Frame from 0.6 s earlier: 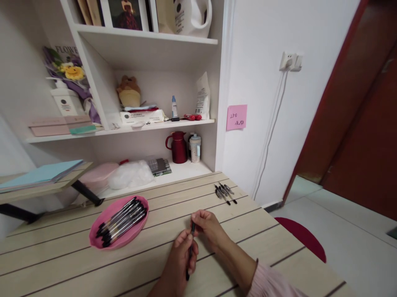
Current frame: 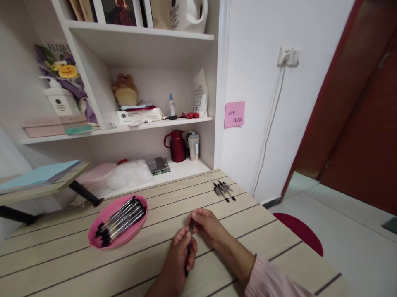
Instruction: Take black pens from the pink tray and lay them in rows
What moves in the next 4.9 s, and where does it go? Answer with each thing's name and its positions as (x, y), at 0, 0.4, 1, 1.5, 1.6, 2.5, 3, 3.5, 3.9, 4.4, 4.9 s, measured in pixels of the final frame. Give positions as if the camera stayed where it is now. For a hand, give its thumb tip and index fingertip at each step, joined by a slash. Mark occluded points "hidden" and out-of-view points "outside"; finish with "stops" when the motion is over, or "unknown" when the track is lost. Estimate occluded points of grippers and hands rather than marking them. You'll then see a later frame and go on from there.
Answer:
black pen: (189, 246) (189, 243) (189, 245) (189, 245) (190, 244) (188, 238) (213, 196) (215, 194) stops
left hand: (193, 231)/(194, 235) (193, 231)/(193, 236) (193, 233)/(196, 232) (193, 232)/(197, 233) (193, 232)/(197, 232) (189, 230)/(188, 225) (186, 230)/(190, 226) stops
right hand: (192, 212)/(191, 219) (193, 210)/(190, 215) (215, 206)/(213, 208) (225, 198)/(222, 200) (223, 196)/(222, 198) (192, 254)/(196, 256) (221, 204)/(220, 205) (222, 199)/(221, 198) (222, 199)/(222, 197) (222, 209)/(222, 207) (224, 202)/(224, 202)

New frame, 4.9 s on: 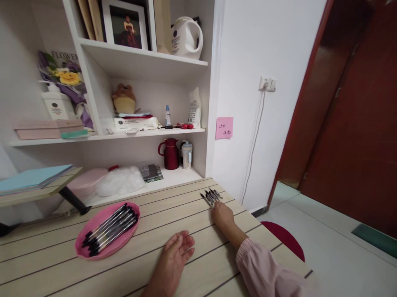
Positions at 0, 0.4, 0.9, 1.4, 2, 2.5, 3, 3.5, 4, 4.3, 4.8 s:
black pen: hidden hidden hidden hidden hidden hidden (100, 240) (145, 222) (179, 247) (181, 250) (177, 251)
clear and black pen cap: hidden hidden hidden hidden hidden hidden hidden (153, 205) (181, 224) (198, 207) (187, 217)
right hand: (215, 210)/(215, 209) (215, 209)/(217, 208) (216, 209)/(218, 208) (215, 210)/(217, 207) (211, 215)/(213, 214) (183, 248)/(184, 253) (180, 250)/(182, 254) (177, 226)/(177, 237) (182, 211)/(180, 217) (199, 200)/(197, 201) (179, 215)/(183, 221)

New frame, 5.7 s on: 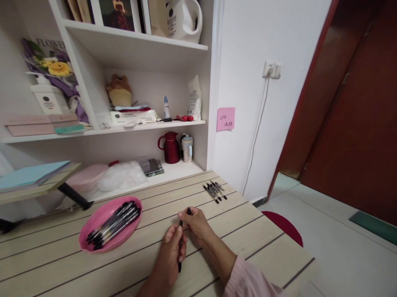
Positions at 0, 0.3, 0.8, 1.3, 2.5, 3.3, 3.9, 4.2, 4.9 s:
clear and black pen cap: (189, 211) (189, 212) (192, 211) (188, 212) (183, 216) (197, 199) (205, 191) hidden hidden
right hand: (178, 213)/(183, 217) (179, 212)/(183, 216) (181, 209)/(181, 215) (180, 212)/(183, 216) (177, 213)/(174, 217) (197, 204)/(199, 208) (208, 195)/(208, 194) (214, 194)/(211, 195) (217, 200)/(213, 201)

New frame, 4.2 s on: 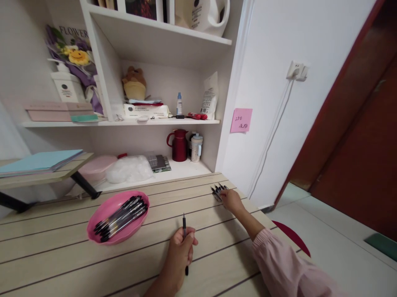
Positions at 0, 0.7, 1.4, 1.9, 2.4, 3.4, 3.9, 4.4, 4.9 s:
black pen: (185, 243) (186, 244) (186, 244) (187, 239) (209, 201) (216, 198) stops
left hand: (194, 234)/(193, 233) (195, 234)/(194, 233) (196, 234)/(194, 233) (186, 227)/(187, 226) (181, 223)/(187, 218) (185, 226)/(189, 221) stops
right hand: (223, 197)/(219, 198) (226, 203)/(222, 204) (225, 203)/(223, 204) (197, 248)/(202, 255) (219, 212)/(218, 217) (220, 205)/(219, 205) (234, 206)/(233, 207) (241, 207)/(238, 208) (240, 203)/(239, 204)

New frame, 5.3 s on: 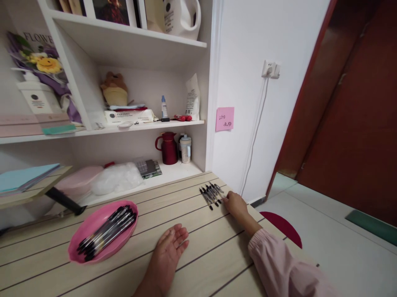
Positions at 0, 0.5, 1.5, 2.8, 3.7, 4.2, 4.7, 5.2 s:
black pen: hidden hidden hidden hidden (148, 219) (186, 257) (188, 260) (187, 260)
clear and black pen cap: hidden hidden hidden hidden (151, 208) (191, 232) stops
left hand: (175, 232)/(179, 227) (175, 233)/(179, 227) (175, 232)/(179, 227) (123, 225)/(124, 215) (149, 228)/(152, 230) (193, 240)/(190, 247) (195, 247)/(190, 251) (193, 248)/(194, 246)
right hand: (226, 200)/(228, 200) (222, 202)/(222, 204) (226, 201)/(227, 200) (196, 248)/(201, 259) (188, 232)/(190, 246) (184, 217)/(183, 232) (190, 213)/(188, 226) (191, 211)/(188, 218)

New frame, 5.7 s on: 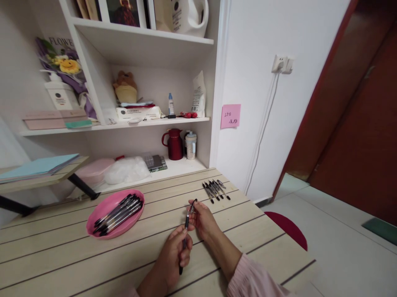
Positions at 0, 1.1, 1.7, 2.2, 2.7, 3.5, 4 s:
clear and black pen cap: (192, 206) (199, 191) stops
right hand: (193, 201)/(191, 202) (204, 195)/(204, 194) (204, 193)/(206, 194) (189, 199)/(191, 211) (183, 207)/(187, 216) (185, 207)/(184, 214) (186, 208)/(185, 214)

